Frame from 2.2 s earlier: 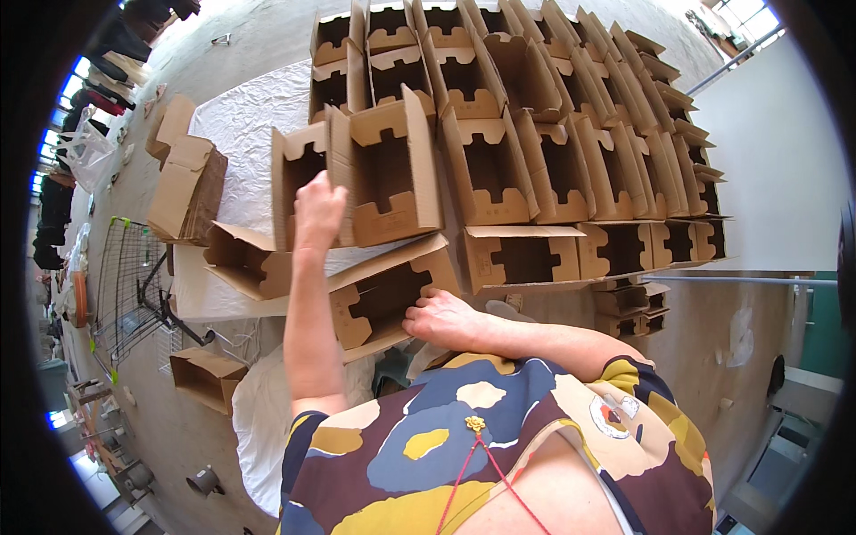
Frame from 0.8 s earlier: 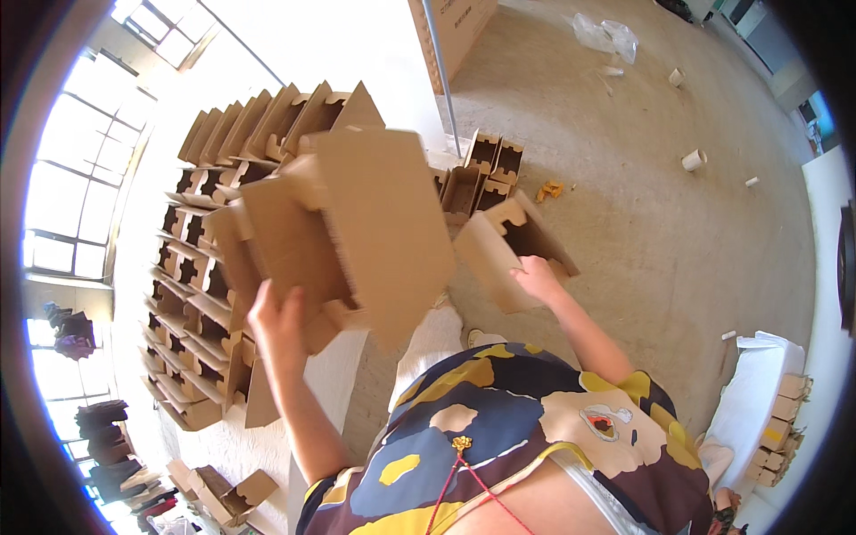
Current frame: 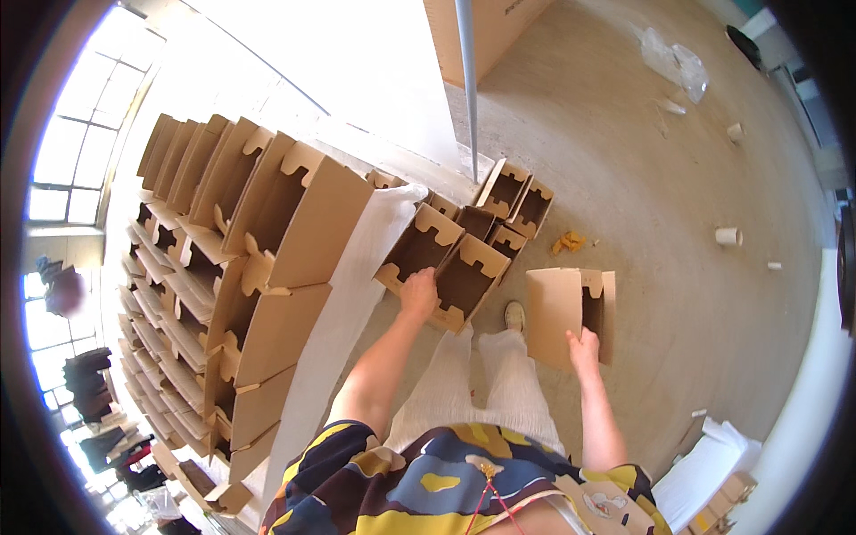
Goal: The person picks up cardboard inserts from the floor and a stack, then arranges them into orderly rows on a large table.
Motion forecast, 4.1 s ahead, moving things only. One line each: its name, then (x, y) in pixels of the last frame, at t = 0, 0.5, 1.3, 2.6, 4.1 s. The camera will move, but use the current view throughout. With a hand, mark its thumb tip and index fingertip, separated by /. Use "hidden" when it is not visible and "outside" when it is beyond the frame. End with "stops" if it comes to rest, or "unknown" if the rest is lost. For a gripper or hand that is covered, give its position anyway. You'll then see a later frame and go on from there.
pair of brown cardboard boxes: (443, 265) (427, 216) (425, 205) (410, 230) hidden
brown cardboard box: (571, 317) (555, 266) (513, 250) (482, 251) hidden
left hand: (430, 281)/(429, 279) (424, 233)/(425, 233) (419, 220)/(421, 217) (424, 333)/(417, 322) (286, 494)/(276, 495)
right hand: (568, 332)/(570, 326) (562, 286)/(561, 283) (518, 260)/(516, 257) (522, 288)/(518, 287) (257, 472)/(252, 467)

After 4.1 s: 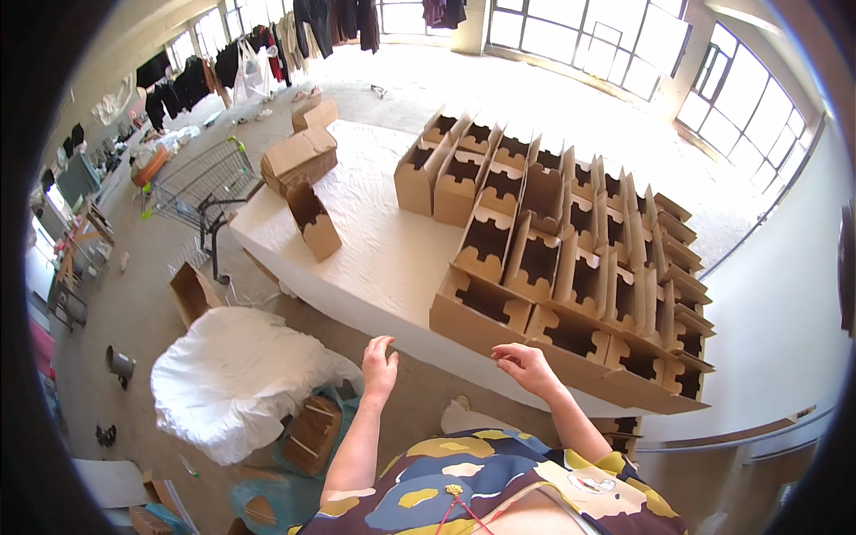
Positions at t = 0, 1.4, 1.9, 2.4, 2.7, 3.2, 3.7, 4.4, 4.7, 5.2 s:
pair of brown cardboard boxes: (439, 181) (447, 177) (428, 199) (425, 214) (423, 216) (427, 217) (417, 207) (594, 224) (646, 403) (618, 477)
pair of brown cardboard boxes: (459, 134) (459, 134) (459, 134) (456, 136) (459, 139) (454, 125) (500, 87) (696, 528) outside outside
left hand: (396, 355)/(392, 341) (448, 183)/(437, 157) (412, 210)/(418, 189) (410, 226)/(414, 208) (411, 226)/(414, 210) (410, 224)/(413, 210) (393, 205)/(391, 193) (528, 222)/(519, 187) (613, 400)/(628, 386) (607, 470)/(618, 465)
right hand: (500, 362)/(495, 351) (477, 239)/(478, 231) (467, 174)/(466, 168) (458, 141)/(483, 131) (459, 142)/(478, 138) (469, 135)/(469, 138) (535, 121)/(535, 124) outside outside outside

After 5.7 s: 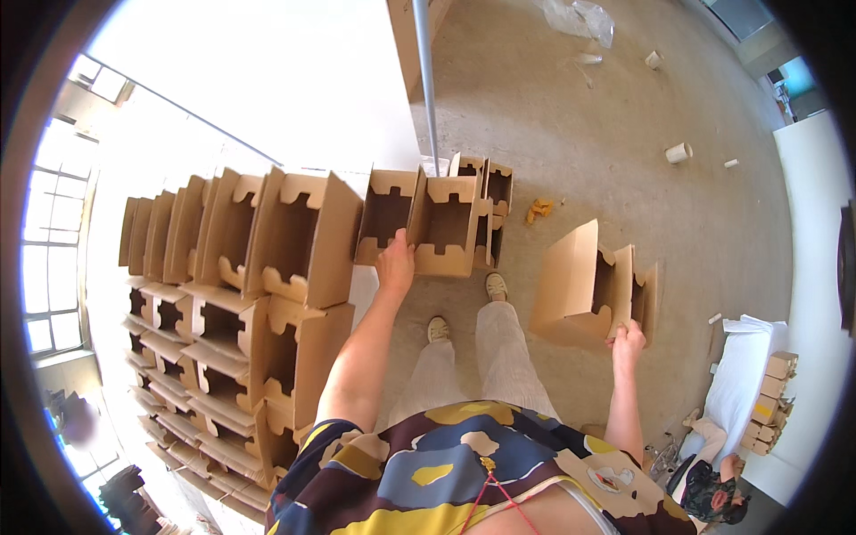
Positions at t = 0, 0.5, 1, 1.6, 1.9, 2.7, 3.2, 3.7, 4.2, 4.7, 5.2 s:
pair of brown cardboard boxes: (595, 288) (554, 174) (491, 159) (488, 164) (484, 169) (502, 170) stops
left hand: (410, 244)/(404, 236) (406, 243)/(399, 234) (405, 248)/(401, 246) (402, 244)/(398, 241) (416, 245)/(400, 228) (415, 238)/(412, 230) (435, 241)/(414, 220) (440, 253)/(417, 232) (459, 341)/(449, 327) (429, 443)/(418, 434) (407, 509)/(394, 507)
right hand: (622, 322)/(618, 325) (575, 202)/(571, 204) (497, 179)/(499, 183) (489, 189)/(492, 193) (483, 197)/(495, 202) (502, 212)/(507, 211) (493, 223)/(496, 222) (509, 230)/(510, 227) (536, 252)/(534, 256) (471, 319)/(474, 321) (385, 482)/(379, 477)

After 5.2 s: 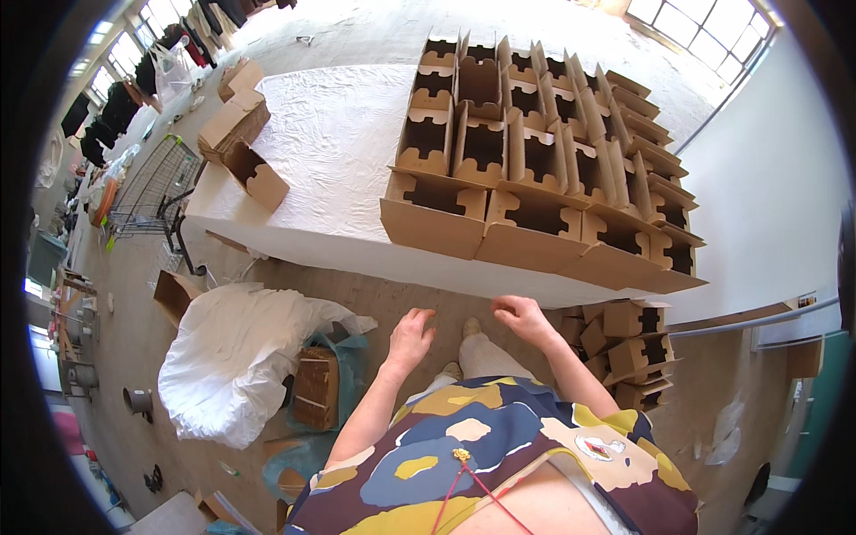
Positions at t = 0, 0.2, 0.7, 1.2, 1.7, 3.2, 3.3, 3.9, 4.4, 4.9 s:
brown cardboard box: (435, 211) (435, 211) (435, 211) (436, 205) (425, 209) (471, 227) (515, 268) (571, 347) (546, 330) (548, 324)
pair of brown cardboard boxes: (453, 144) (453, 144) (453, 144) (453, 144) (453, 149) (702, 423) (677, 448) (577, 437) (547, 390) (549, 371)
left hand: (432, 330)/(432, 315) (413, 297)/(412, 284) (376, 190)/(377, 178) (408, 187)/(412, 174) (402, 188)/(409, 180) (392, 173)/(405, 168) (439, 203)/(453, 199) (553, 318)/(556, 313) (529, 310)/(532, 306) (531, 309)/(534, 305)
right hand: (498, 313)/(496, 305) (477, 279)/(473, 267) (466, 189)/(463, 180) (458, 159)/(475, 152) (445, 160)/(458, 165) (683, 454)/(677, 457) (662, 470)/(653, 479) (568, 450)/(561, 456) (537, 403)/(531, 407) (535, 377)/(533, 379)

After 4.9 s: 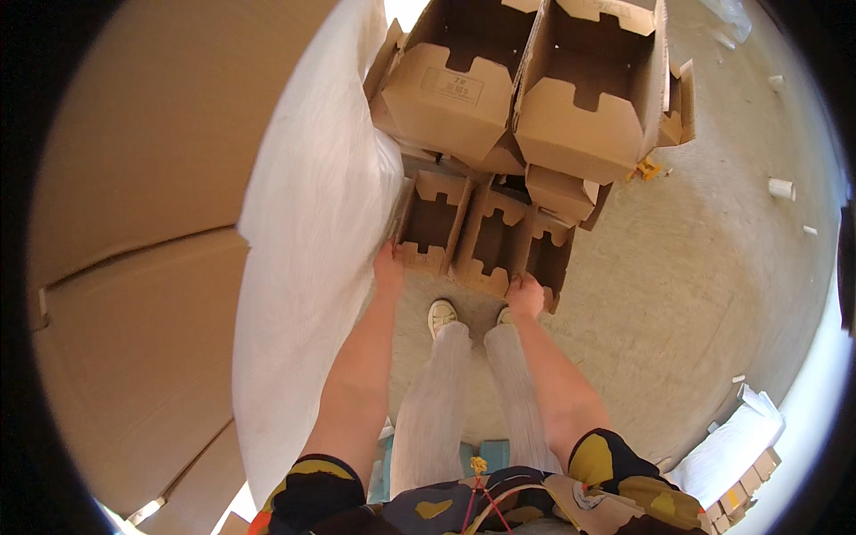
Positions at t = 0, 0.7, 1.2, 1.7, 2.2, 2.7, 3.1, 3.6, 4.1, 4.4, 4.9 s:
pair of brown cardboard boxes: (97, 394) (97, 394) (97, 394) (97, 394) (97, 394) (100, 391) (145, 464) (154, 462) (118, 502) hidden hidden
left hand: (397, 246)/(393, 233) (447, 345)/(437, 323) outside (161, 523)/(150, 517) (135, 489)/(127, 484) (117, 475)/(110, 470) (77, 387)/(75, 386) (83, 355)/(83, 351) (84, 380)/(82, 377) unknown
right hand: (516, 277)/(519, 277) (511, 331)/(509, 326) (527, 360)/(520, 338) outside/(212, 494) (102, 454)/(96, 438) (105, 402)/(107, 393) (161, 480)/(161, 477) (175, 482)/(173, 475) (141, 520)/(137, 514) unknown

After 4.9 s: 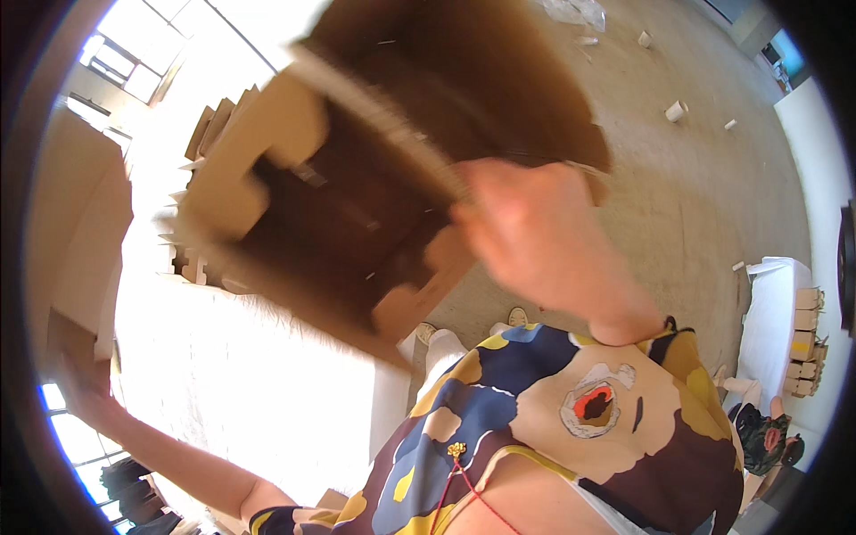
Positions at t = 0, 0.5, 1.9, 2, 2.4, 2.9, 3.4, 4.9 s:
pair of brown cardboard boxes: (388, 160) (589, 205) (546, 221) (546, 223) (533, 223) (529, 223) (527, 212) (527, 212)
pair of brown cardboard boxes: (78, 247) (366, 175) (434, 207) (438, 207) (439, 208) (442, 196) stops
left hand: (71, 361)/(59, 354) (313, 236)/(305, 221) (425, 228)/(422, 223) (429, 227)/(426, 222) (432, 229)/(426, 224) (444, 232)/(431, 216) (454, 219)/(447, 202) (283, 300)/(265, 290)
right hand: (466, 216)/(482, 204) (602, 221)/(606, 223) (553, 234)/(558, 237) (552, 234)/(557, 236) (536, 236)/(541, 234) (527, 239)/(533, 231) (531, 230)/(528, 230) (355, 193)/(363, 186)

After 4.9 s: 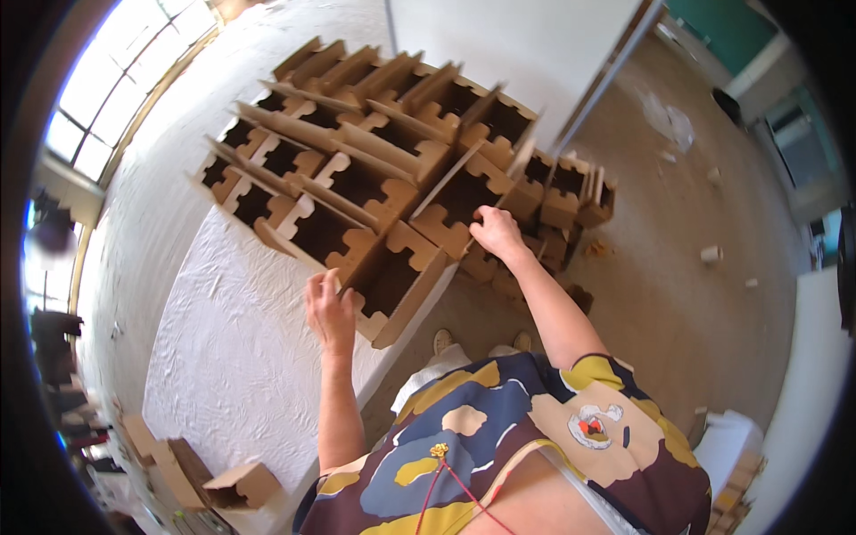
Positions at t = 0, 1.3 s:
brown cardboard box: (395, 281) (519, 290)
brown cardboard box: (464, 201) (579, 293)
left hand: (347, 292)/(334, 274) (476, 296)/(477, 286)
right hand: (472, 223)/(479, 218) (595, 310)/(592, 306)

